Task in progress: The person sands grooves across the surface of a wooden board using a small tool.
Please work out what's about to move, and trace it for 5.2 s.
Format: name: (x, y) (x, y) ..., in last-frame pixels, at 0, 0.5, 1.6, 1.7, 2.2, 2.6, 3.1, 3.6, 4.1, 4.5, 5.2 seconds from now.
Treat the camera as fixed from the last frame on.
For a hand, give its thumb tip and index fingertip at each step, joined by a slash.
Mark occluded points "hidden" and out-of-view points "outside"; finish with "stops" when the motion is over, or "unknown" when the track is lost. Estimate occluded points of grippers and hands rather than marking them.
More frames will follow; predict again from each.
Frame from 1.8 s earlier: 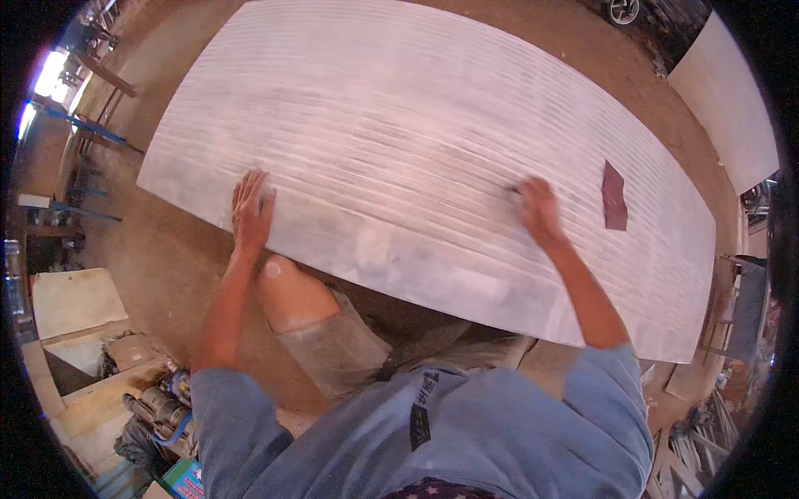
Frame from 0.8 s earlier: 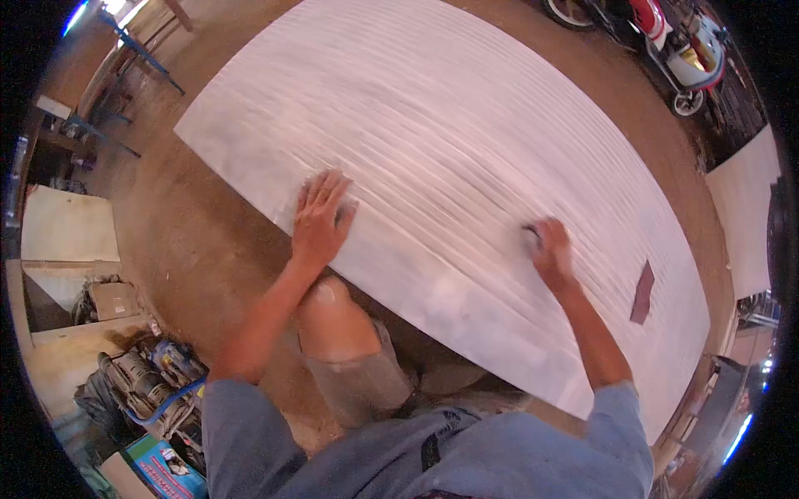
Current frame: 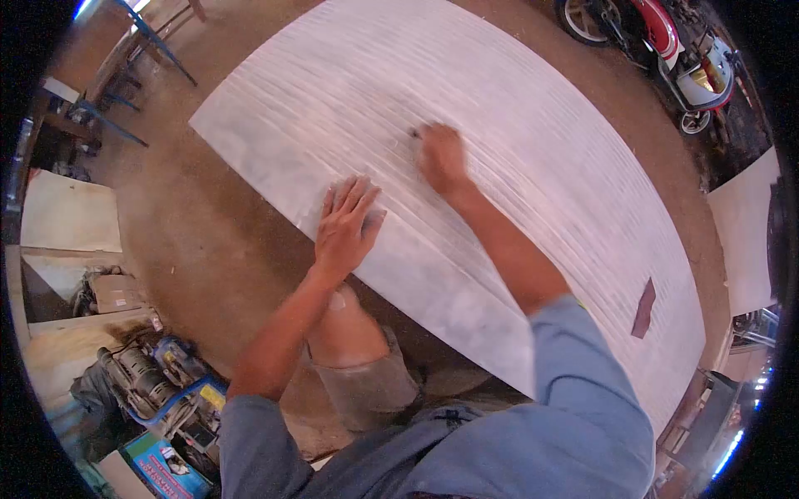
small folded piece of dark sandpaper: (416, 132) (571, 269) (587, 273) (605, 294) (584, 266) (631, 331) (535, 214) (561, 247) (599, 292) (454, 148) (498, 185)
right hand: (421, 148)/(419, 136) (574, 283)/(572, 272) (594, 284)/(589, 276) (606, 302)/(603, 296) (583, 276)/(582, 268) (630, 336)/(631, 329) (536, 225)/(537, 219) (558, 260)/(562, 250) (597, 294)/(599, 290) (453, 162)/(451, 147) (496, 192)/(495, 182)

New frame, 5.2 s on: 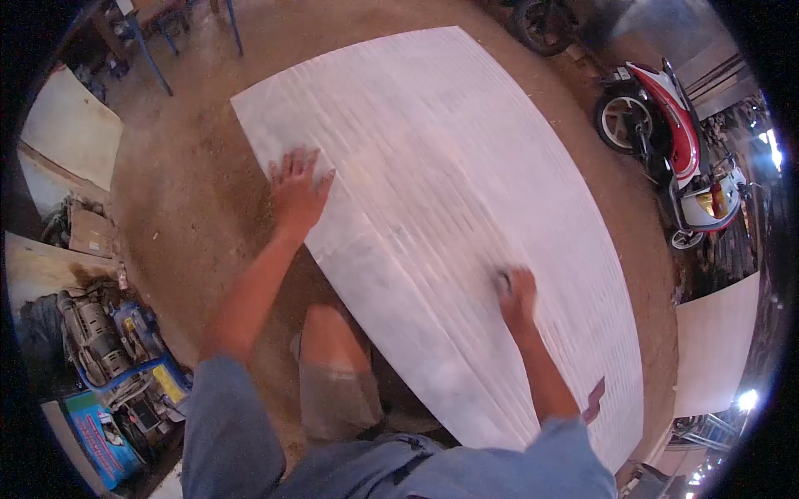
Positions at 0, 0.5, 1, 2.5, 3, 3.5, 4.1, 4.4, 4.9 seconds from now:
small folded piece of dark sandpaper: (504, 277) (480, 234) (408, 128) (578, 411) (561, 368) (554, 356) (550, 345) (544, 331) (515, 276)
left hand: (330, 172)/(313, 149) (328, 174)/(314, 152) (328, 173)/(314, 151) (454, 272)/(455, 243) (459, 274)/(460, 246) stops
right hand: (500, 283)/(503, 274) (477, 241)/(479, 233) (408, 139)/(410, 137) (575, 420)/(581, 412) (556, 377)/(560, 368) (553, 366)/(555, 357) (549, 356)/(551, 345) (546, 338)/(546, 331) (514, 285)/(516, 276)

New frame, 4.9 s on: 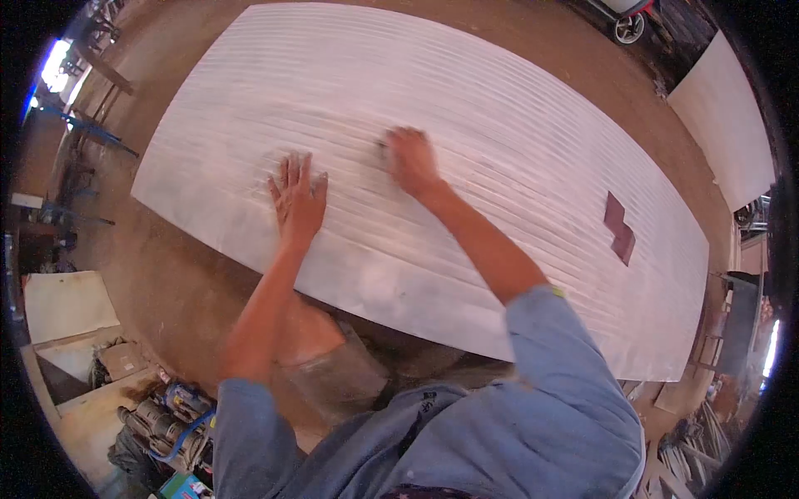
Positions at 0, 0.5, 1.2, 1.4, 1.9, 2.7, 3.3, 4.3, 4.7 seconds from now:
small folded piece of dark sandpaper: (383, 143) (510, 196) (397, 150) (432, 159) (438, 161) (384, 145) (570, 229) (614, 239) (630, 261)
right hand: (388, 152)/(387, 143) (507, 206)/(506, 190) (407, 155)/(403, 148) (436, 167)/(436, 161) (440, 166)/(437, 157) (393, 153)/(389, 142) (578, 239)/(572, 230) (619, 244)/(619, 233) (628, 269)/(631, 262)

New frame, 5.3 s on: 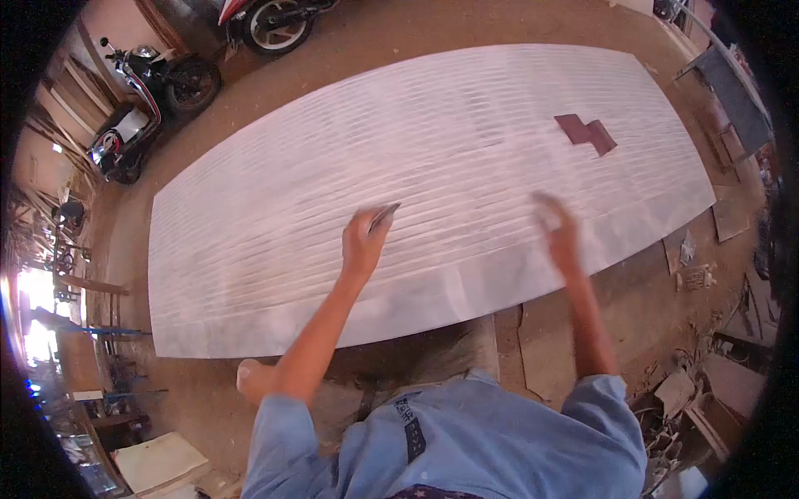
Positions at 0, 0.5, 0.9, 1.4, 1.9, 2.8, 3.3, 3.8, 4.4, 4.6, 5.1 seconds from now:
small folded piece of dark sandpaper: (385, 215) (437, 178) (462, 169) (559, 148) (520, 159) (511, 162) (470, 160) (370, 188) (403, 178) (464, 161) (385, 184)
left hand: (390, 218)/(388, 210) (434, 185)/(439, 177) (460, 172)/(464, 169) (557, 150)/(555, 149) (522, 158)/(522, 158) (505, 164)/(509, 163) (469, 161)/(471, 160) (370, 189)/(375, 186) (406, 180)/(409, 176) (462, 165)/(467, 160) (388, 185)/(390, 183)
right hand: (535, 214)/(535, 198) (637, 204)/(642, 197) (639, 205)/(645, 198) (638, 201)/(648, 190) stops

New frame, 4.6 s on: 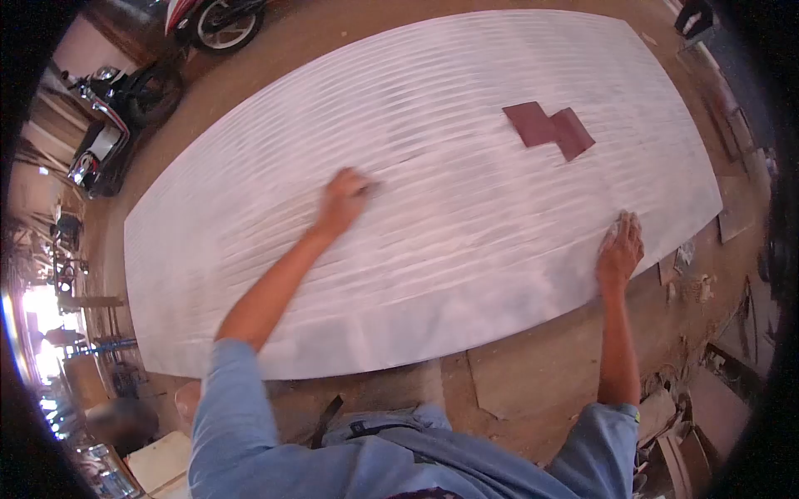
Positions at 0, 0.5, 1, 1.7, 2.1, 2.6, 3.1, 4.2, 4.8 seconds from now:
small folded piece of dark sandpaper: (368, 187) (284, 223) (373, 186) (241, 232) (384, 167) (314, 195) (300, 201) (529, 122) (266, 216)
left hand: (366, 192)/(373, 184) (287, 224)/(289, 221) (367, 192)/(371, 187) (244, 233)/(246, 229) (373, 174)/(374, 173) (319, 198)/(320, 194) (303, 203)/(308, 200) (522, 125)/(525, 121) (269, 216)/(271, 212)

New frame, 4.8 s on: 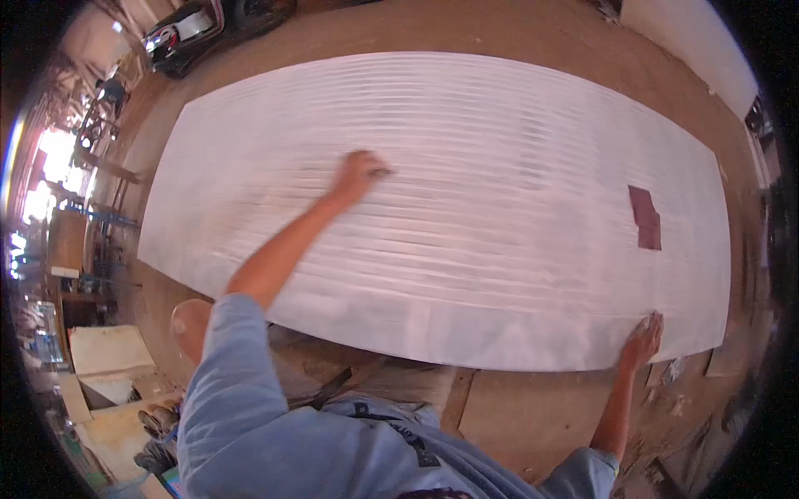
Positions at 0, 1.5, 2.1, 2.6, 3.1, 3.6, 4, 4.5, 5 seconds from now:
small folded piece of dark sandpaper: (381, 172) (481, 178) (539, 180) (426, 162) (545, 180) (618, 199) (542, 184) (524, 182) (501, 176)
left hand: (384, 174)/(388, 170) (475, 179)/(474, 176) (538, 181)/(532, 180) (426, 163)/(429, 161) (546, 182)/(545, 179) (609, 197)/(612, 196) (539, 184)/(544, 183) (518, 182)/(520, 183) (483, 179)/(489, 178)

